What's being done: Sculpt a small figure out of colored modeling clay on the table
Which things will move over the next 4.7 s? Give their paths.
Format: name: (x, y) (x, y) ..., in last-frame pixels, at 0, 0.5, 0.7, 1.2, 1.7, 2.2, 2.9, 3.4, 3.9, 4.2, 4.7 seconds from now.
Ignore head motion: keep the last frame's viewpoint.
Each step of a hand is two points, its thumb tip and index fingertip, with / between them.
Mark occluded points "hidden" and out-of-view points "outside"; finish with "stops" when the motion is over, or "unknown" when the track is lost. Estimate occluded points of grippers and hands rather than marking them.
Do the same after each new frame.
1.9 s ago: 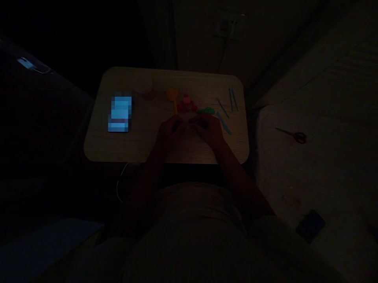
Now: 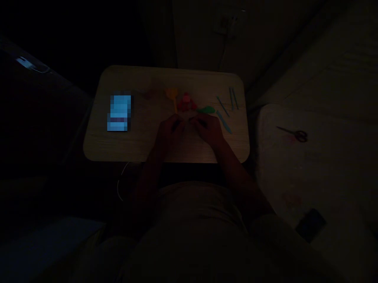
right hand: (190, 120)/(189, 123) (193, 120)/(190, 120) (192, 120)/(190, 121) (191, 121)/(189, 122) (192, 122)/(189, 122) (191, 121)/(189, 122) (191, 121)/(189, 122) (193, 120)/(188, 119) (196, 116)/(191, 122) (193, 118)/(191, 120) (193, 119)/(194, 118)

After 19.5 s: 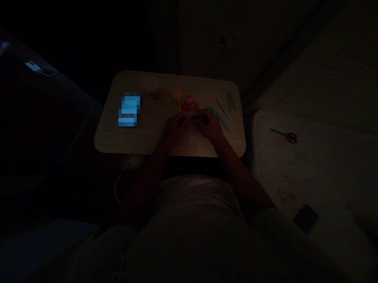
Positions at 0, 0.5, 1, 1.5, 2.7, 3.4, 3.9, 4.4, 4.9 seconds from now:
right hand: (193, 119)/(194, 118) (194, 121)/(194, 119) (194, 120)/(195, 119) (194, 119)/(194, 118) (195, 118)/(195, 116) (199, 113)/(198, 116) (197, 115)/(195, 115) (195, 117)/(194, 117) (194, 119)/(195, 118)

